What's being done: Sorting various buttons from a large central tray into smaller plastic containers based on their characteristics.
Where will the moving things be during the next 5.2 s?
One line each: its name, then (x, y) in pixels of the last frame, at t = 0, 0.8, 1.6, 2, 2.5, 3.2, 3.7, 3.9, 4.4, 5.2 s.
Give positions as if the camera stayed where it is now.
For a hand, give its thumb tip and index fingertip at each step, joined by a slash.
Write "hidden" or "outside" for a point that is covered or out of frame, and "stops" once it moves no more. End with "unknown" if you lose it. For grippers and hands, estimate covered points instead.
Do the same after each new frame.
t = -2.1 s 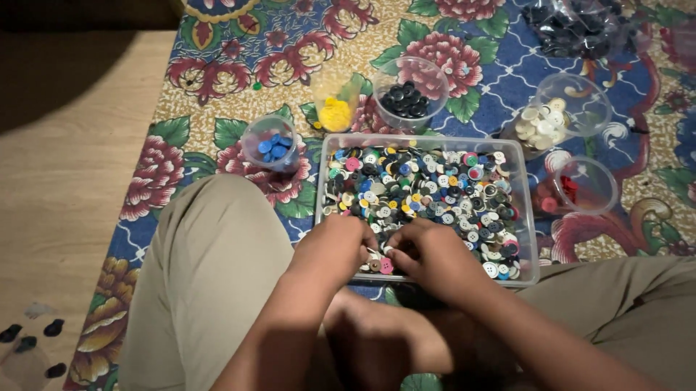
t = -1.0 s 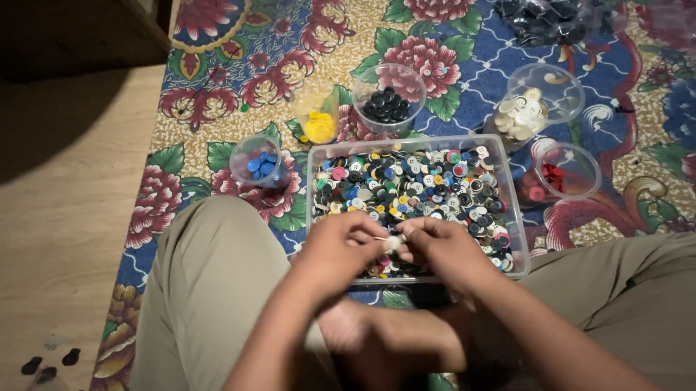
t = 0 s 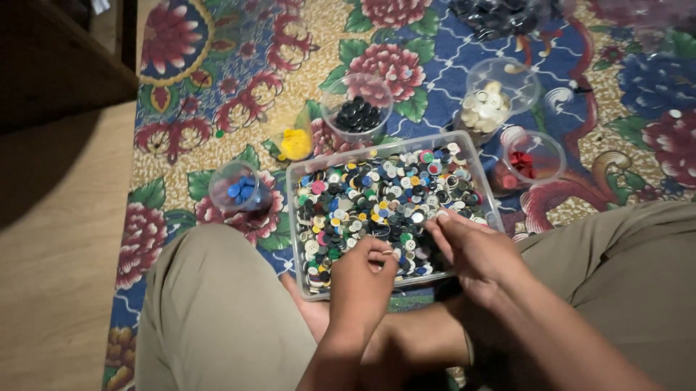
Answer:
left hand: (392, 260)/(392, 256) (347, 236)/(341, 223) (366, 232)/(372, 218) (383, 275)/(338, 225) (388, 261)/(347, 226) (394, 214)/(355, 222) (356, 199)/(341, 194) (368, 210)/(362, 210) (366, 266)/(389, 242) (417, 264)/(415, 260)
right hand: (449, 219)/(441, 216) (439, 248)/(437, 250) (452, 229)/(450, 225) (423, 261)/(435, 255) (410, 257)/(430, 247) (417, 197)/(414, 210) (451, 191)/(436, 176) (422, 234)/(416, 219) (420, 245)/(421, 228) (441, 234)/(439, 199)

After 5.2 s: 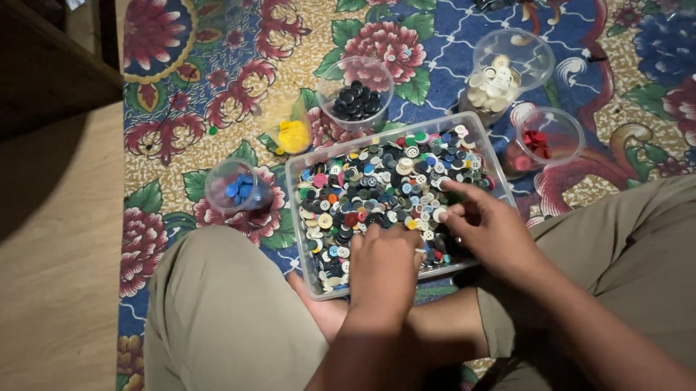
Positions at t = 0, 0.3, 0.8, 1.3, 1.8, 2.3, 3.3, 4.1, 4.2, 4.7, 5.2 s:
round white button: (439, 215) (443, 215) (435, 222) (458, 183) hidden hidden hidden hidden hidden hidden hidden
left hand: (423, 256)/(421, 251) (407, 253)/(406, 246) (427, 227)/(419, 215) (409, 259)/(407, 238) (407, 259)/(408, 237) (399, 260)/(405, 247) (365, 272)/(370, 263) (331, 290)/(336, 273) (337, 282)/(341, 275) (348, 275)/(348, 266) (371, 243)/(373, 240)
right hand: (446, 223)/(442, 186) (454, 214)/(435, 206) (451, 216)/(428, 207) (475, 184)/(456, 170) (531, 72)/(518, 58) (406, 243)/(397, 221) (405, 262)/(392, 256) (380, 279)/(374, 269) (375, 278)/(373, 269) (365, 283)/(368, 278) (390, 251)/(390, 245)

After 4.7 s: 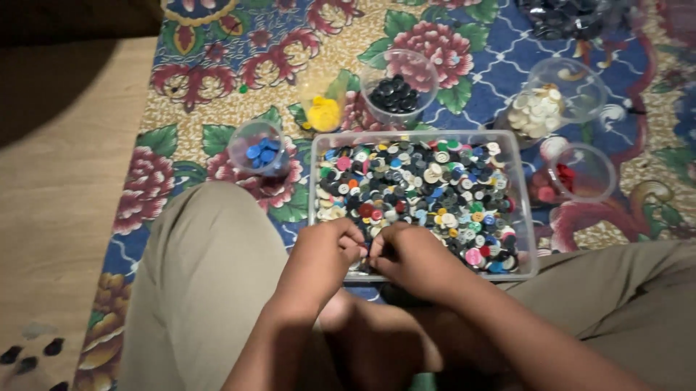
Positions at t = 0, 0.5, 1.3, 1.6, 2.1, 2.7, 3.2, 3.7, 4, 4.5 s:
light pink button: hidden hidden (418, 222) (426, 225) hidden hidden (579, 159) stops
left hand: (361, 255)/(362, 247) (394, 228)/(395, 226) (413, 244)/(414, 236) (428, 250)/(426, 239) (428, 251)/(418, 228) (425, 255)/(421, 235) (423, 256)/(419, 237) (404, 254)/(408, 244) (405, 238)/(400, 248) (404, 252)/(404, 212)
right hand: (375, 266)/(378, 263) (410, 240)/(408, 236) (425, 230)/(414, 227) (430, 230)/(417, 232) (504, 204)/(486, 203) (607, 171)/(602, 166) (571, 163)/(585, 143) (417, 254)/(404, 219) (460, 230)/(450, 213) (440, 235)/(440, 215)

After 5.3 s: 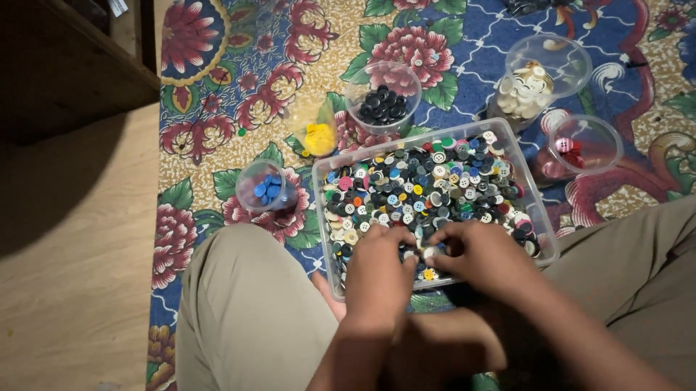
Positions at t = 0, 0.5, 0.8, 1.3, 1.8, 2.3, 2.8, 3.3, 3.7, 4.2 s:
cream white buttons: (428, 255) (464, 229) (455, 245) (470, 223) (435, 235) (475, 201) (476, 203) (442, 227) (418, 245) (465, 231)
left hand: (406, 264)/(412, 246) (424, 253)/(427, 245) (410, 248)/(417, 245) (388, 246)/(391, 232) (419, 238)/(431, 224) (403, 266)/(407, 235) (400, 243)/(400, 231) (404, 223)/(411, 208) (390, 230)/(389, 229) (366, 262)/(372, 243)
right hand: (434, 262)/(436, 250) (477, 242)/(469, 239) (462, 256)/(453, 239) (475, 227)/(460, 213) (441, 226)/(430, 218) (476, 211)/(482, 195) (476, 206)/(471, 212) (437, 246)/(430, 236) (424, 252)/(423, 245) (469, 229)/(450, 219)

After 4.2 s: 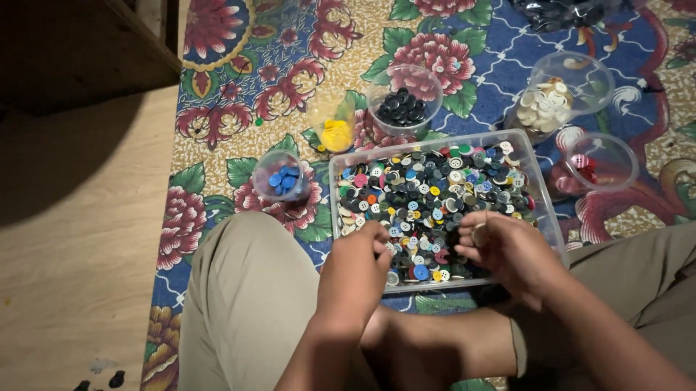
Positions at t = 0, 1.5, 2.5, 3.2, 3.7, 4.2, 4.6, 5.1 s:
cream white buttons: (478, 234) (551, 161) hidden hidden hidden hidden hidden hidden
red button: hidden hidden hidden hidden hidden (441, 252) (491, 224) hidden
left hand: (379, 257)/(385, 239) (439, 250)/(437, 235) (414, 272)/(414, 248) (416, 282)/(413, 256) (412, 280)/(415, 278) (427, 257)/(433, 254) (431, 269)/(436, 261) (441, 266)/(425, 256)
right hand: (484, 232)/(464, 221) (574, 154)/(558, 143) (446, 265)/(438, 220) (466, 283)/(455, 262) (456, 269)/(450, 256) (448, 261)/(435, 248) (498, 225)/(488, 219) (527, 224)/(513, 215)

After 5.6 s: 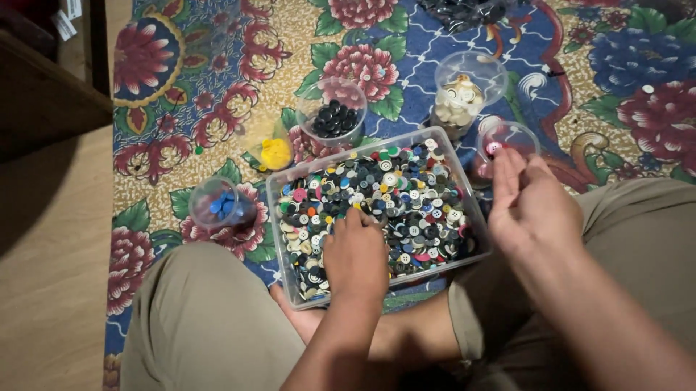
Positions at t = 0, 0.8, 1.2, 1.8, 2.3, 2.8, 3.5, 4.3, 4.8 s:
red button: hidden hidden hidden hidden (363, 265) (385, 246) (426, 211) hidden hidden
blue button: hidden hidden hidden hidden hidden hidden (385, 257) (379, 244) (222, 201)
left hand: (381, 248)/(373, 236) (331, 239)/(338, 235) (326, 250)/(323, 245) (357, 278)/(353, 259) (327, 272)/(331, 264) (370, 271)/(369, 262) (377, 269)/(374, 258) (375, 257)/(375, 250) (211, 206)/(212, 208)
right hand: (537, 166)/(534, 156) (392, 278)/(386, 259) (389, 264)/(385, 262) (392, 283)/(387, 270) (376, 276)/(374, 267) (394, 254)/(392, 246) (440, 212)/(421, 218) (439, 188)/(425, 185) (389, 259)/(382, 254)

